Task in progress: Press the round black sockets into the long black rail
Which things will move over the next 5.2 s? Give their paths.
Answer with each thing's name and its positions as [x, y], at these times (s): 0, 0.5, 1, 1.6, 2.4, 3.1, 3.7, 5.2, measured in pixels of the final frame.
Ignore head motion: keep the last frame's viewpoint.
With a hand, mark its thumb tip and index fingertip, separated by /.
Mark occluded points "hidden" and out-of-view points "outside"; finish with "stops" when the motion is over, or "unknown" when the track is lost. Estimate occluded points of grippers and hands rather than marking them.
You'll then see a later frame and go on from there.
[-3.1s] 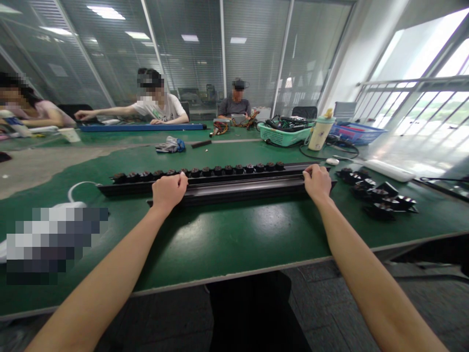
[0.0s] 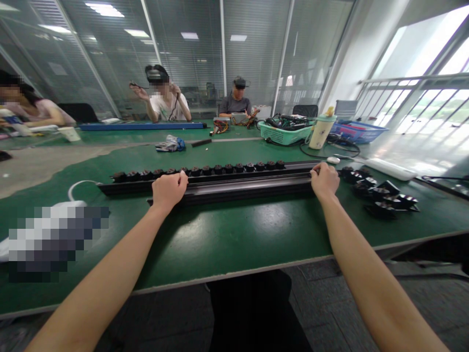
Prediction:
round black socket: [316, 172] [318, 172] [318, 173] [321, 173] [323, 173] [327, 172] [331, 173] hidden
right hand: [313, 172]/[313, 171] [315, 172]/[315, 171] [318, 174]/[317, 170] [320, 174]/[319, 169] [323, 175]/[322, 169] [326, 176]/[325, 169] [329, 174]/[327, 168] unknown

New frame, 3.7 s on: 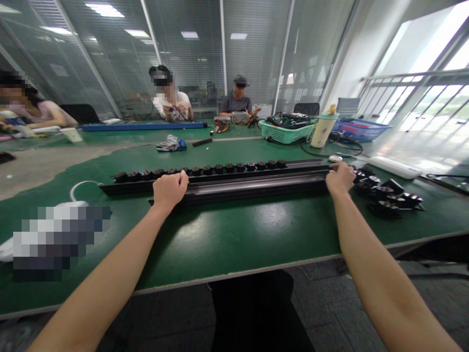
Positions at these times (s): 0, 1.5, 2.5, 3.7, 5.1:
round black socket: hidden hidden [175, 191] [171, 192] [184, 187]
left hand: [184, 173]/[185, 184] [184, 173]/[184, 183] [151, 167]/[156, 178] [159, 176]/[160, 183] [159, 175]/[159, 183]

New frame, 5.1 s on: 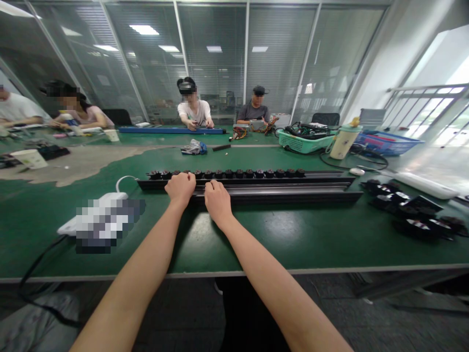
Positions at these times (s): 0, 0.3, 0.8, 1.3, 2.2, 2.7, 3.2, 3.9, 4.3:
round black socket: [210, 187] [212, 186] [213, 186] [214, 185] [217, 186] [219, 185] [220, 184] stops
right hand: [208, 190]/[203, 190] [209, 189]/[206, 189] [209, 188]/[208, 187] [211, 188]/[207, 188] [213, 188]/[210, 187] [215, 187]/[212, 187] [218, 187]/[215, 186] [221, 186]/[217, 187] [222, 186]/[218, 186]

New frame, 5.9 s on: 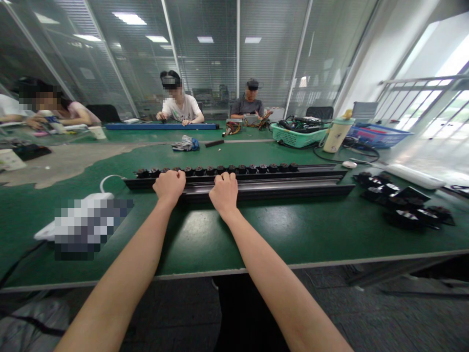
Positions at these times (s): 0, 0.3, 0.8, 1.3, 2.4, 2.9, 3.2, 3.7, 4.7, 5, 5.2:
round black socket: [219, 181] [220, 181] [221, 181] [223, 181] [227, 181] [228, 180] [229, 180] [230, 179] [234, 178] stops
right hand: [220, 186]/[216, 184] [219, 186]/[216, 183] [220, 186]/[216, 183] [222, 186]/[218, 183] [224, 185]/[221, 180] [227, 184]/[222, 179] [228, 184]/[223, 179] [229, 183]/[224, 179] [233, 182]/[227, 178] stops

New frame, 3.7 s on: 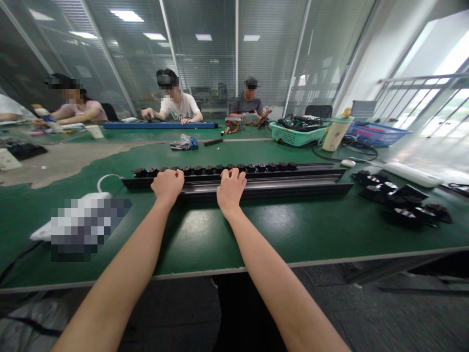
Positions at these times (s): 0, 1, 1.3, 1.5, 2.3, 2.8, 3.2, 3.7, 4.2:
round black socket: [229, 178] [233, 177] [234, 177] [234, 177] [242, 179] [242, 181] stops
right hand: [227, 182]/[223, 178] [231, 181]/[226, 178] [232, 181]/[227, 178] [233, 180]/[228, 178] [236, 184]/[236, 181] [238, 184]/[233, 181] [242, 185]/[233, 181] stops

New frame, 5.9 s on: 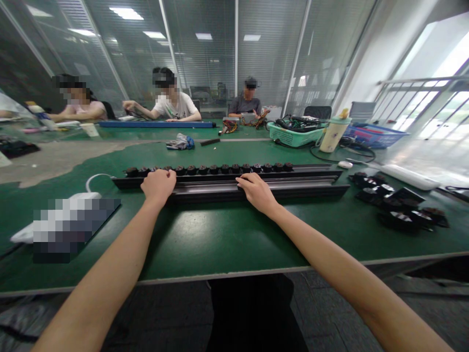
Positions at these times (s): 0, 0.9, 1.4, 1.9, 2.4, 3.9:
round black socket: [242, 183] [244, 182] [246, 182] [249, 182] [252, 182] [257, 181]
right hand: [240, 185]/[231, 182] [242, 184]/[235, 182] [244, 183]/[238, 184] [246, 184]/[240, 184] [247, 182]/[242, 178] [249, 181]/[254, 182]

